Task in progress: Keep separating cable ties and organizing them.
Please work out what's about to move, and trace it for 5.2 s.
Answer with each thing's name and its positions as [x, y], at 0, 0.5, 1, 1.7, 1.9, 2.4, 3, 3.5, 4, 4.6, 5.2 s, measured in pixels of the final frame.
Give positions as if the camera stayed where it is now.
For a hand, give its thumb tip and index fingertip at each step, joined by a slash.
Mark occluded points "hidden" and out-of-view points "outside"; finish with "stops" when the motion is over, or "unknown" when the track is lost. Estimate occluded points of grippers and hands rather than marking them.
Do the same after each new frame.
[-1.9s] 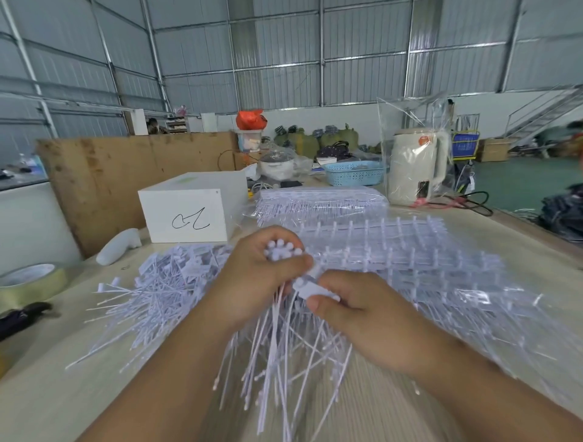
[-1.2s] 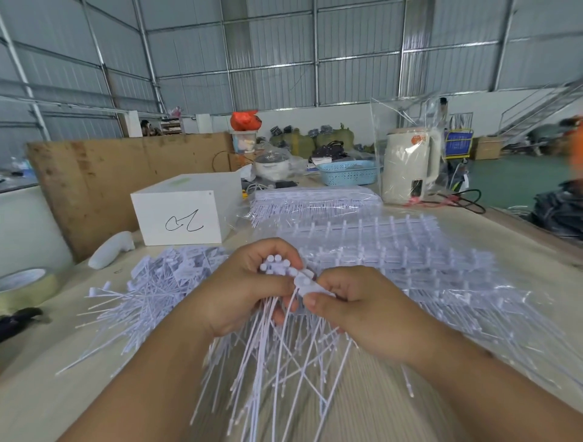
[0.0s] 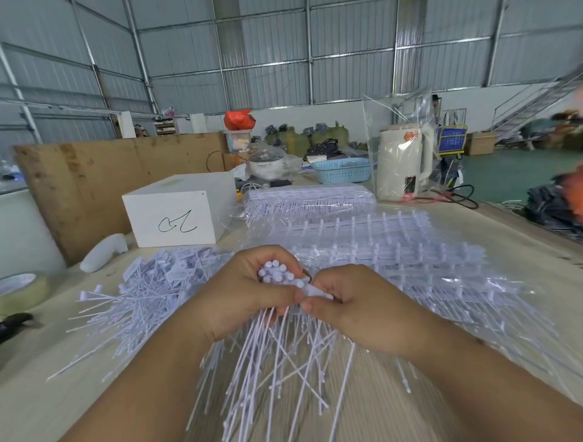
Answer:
bundle of white cable ties: [278, 312] [278, 312] [277, 321] [261, 293] [264, 296] [280, 288] [277, 293] [282, 295] [256, 289] [301, 295] [302, 300]
left hand: [310, 300]/[302, 283] [293, 285]/[301, 280] [304, 318]/[305, 300] [271, 261]/[274, 249] [288, 262]/[281, 253] [283, 238]/[273, 230] [299, 255]/[289, 244] [300, 254]/[295, 246] [258, 235]/[247, 229] [298, 273]/[323, 246] [289, 238]/[313, 213]
right hand: [297, 300]/[313, 318] [296, 304]/[312, 320] [286, 312]/[303, 289] [294, 290]/[302, 302] [299, 287]/[305, 303] [308, 247]/[321, 274] [311, 254]/[312, 277] [301, 267]/[317, 293] [321, 234]/[347, 270] [304, 256]/[312, 228] [294, 263]/[300, 230]

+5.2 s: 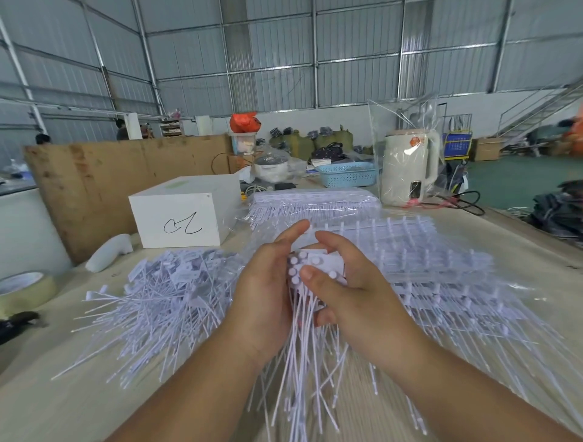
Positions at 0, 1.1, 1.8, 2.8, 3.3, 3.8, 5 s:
bundle of white cable ties: [307, 305] [247, 237] [206, 283] hidden hidden hidden hidden
strip of white cable ties: hidden [348, 342] [348, 342] [322, 331] [313, 329] [303, 305] [310, 312]
left hand: [295, 243]/[319, 218] [257, 221]/[266, 238] [210, 273]/[206, 278] [293, 286]/[310, 303] [287, 286]/[312, 298] [291, 302]/[299, 309] [264, 226]/[287, 268]
right hand: [299, 268]/[306, 234] [303, 307]/[303, 310] [310, 317]/[301, 311] [308, 298]/[300, 302] [310, 294]/[305, 307] [305, 281]/[305, 297] [307, 292]/[325, 309]

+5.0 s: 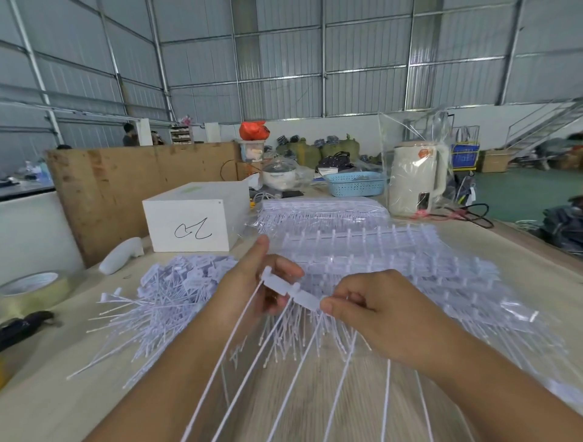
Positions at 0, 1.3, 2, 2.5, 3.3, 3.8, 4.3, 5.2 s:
strip of white cable ties: [323, 321] [334, 305] [348, 337] [347, 347] [318, 298] [297, 293] [289, 294] [307, 270]
left hand: [278, 234]/[300, 276] [284, 282]/[282, 282] [343, 334]/[356, 317] [338, 353]/[336, 339] [269, 257]/[265, 263] [253, 233]/[257, 241] [243, 227]/[248, 237] [265, 257]/[264, 270]
right hand: [320, 301]/[338, 318] [325, 284]/[354, 298] [330, 321]/[351, 319] [329, 371]/[350, 347] [322, 305]/[367, 318] [309, 333]/[327, 324] [321, 334]/[329, 344] [379, 278]/[364, 267]

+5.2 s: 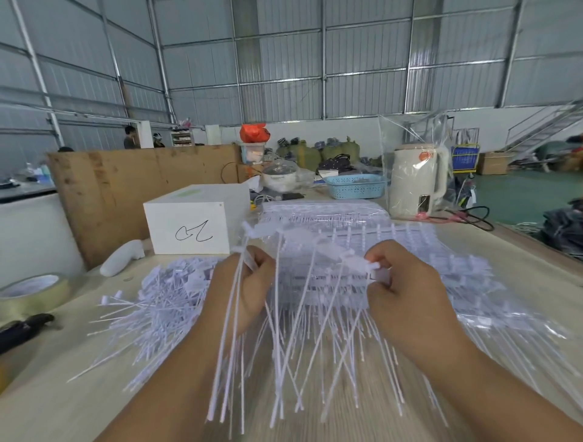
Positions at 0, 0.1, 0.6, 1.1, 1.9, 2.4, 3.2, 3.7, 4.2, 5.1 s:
strip of white cable ties: [308, 273] [314, 278] [323, 296] [331, 304] [356, 307] [353, 311] [357, 305] [359, 303] [358, 316] [355, 315]
left hand: [266, 261]/[265, 273] [266, 266]/[267, 288] [269, 273]/[273, 284] [316, 289]/[305, 289] [294, 273]/[289, 249] [313, 270]/[318, 268] [325, 264]/[313, 290] [291, 254]/[288, 273] [326, 290]/[336, 288] [326, 295]/[337, 293]
right hand: [381, 282]/[365, 271] [391, 273]/[371, 270] [364, 261]/[350, 252] [333, 278]/[337, 288] [352, 296]/[355, 291] [315, 293]/[324, 307] [328, 281]/[344, 300] [329, 270]/[342, 285] [315, 292]/[314, 250] [314, 299]/[320, 246]

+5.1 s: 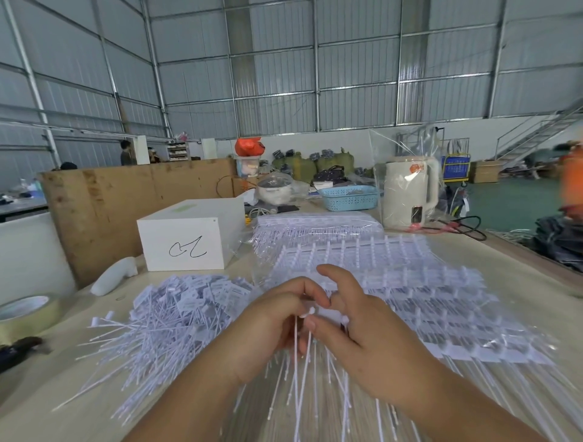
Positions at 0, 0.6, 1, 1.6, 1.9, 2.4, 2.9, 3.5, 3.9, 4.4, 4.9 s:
strip of white cable ties: [346, 334] [341, 338] [341, 341] [343, 327] [344, 333] [344, 345] [340, 340] [338, 320] [329, 322] [333, 338] [335, 327]
left hand: [318, 314]/[329, 312] [325, 314]/[319, 329] [313, 345]/[301, 348] [300, 257]/[284, 303] [316, 276]/[309, 317] [332, 336]/[344, 344] [314, 319]/[310, 330] [312, 275]/[316, 290] [312, 272]/[315, 285] [317, 326]/[320, 325] [325, 307]/[326, 305]
right hand: [306, 319]/[310, 264] [302, 328]/[305, 328] [312, 325]/[340, 344] [321, 304]/[313, 304] [307, 318]/[304, 268] [313, 351]/[306, 263] [312, 328]/[341, 348] [317, 292]/[334, 310] [315, 293]/[330, 313] [323, 300]/[337, 328] [338, 271]/[341, 308]

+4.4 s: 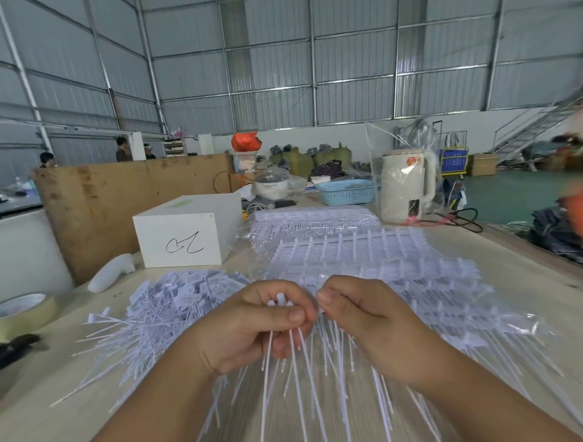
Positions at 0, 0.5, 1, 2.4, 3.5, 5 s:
strip of white cable ties: [328, 330] [330, 319] [335, 311] [319, 311] [315, 329] [312, 339]
left hand: [312, 318]/[314, 317] [320, 299]/[321, 297] [321, 278]/[330, 282] [304, 291]/[304, 287] [309, 314]/[315, 316] [310, 334]/[325, 329]
right hand: [318, 292]/[332, 321] [333, 263]/[337, 300] [340, 261]/[329, 289] [320, 292]/[316, 266] [313, 319]/[344, 331] [297, 345]/[299, 301]

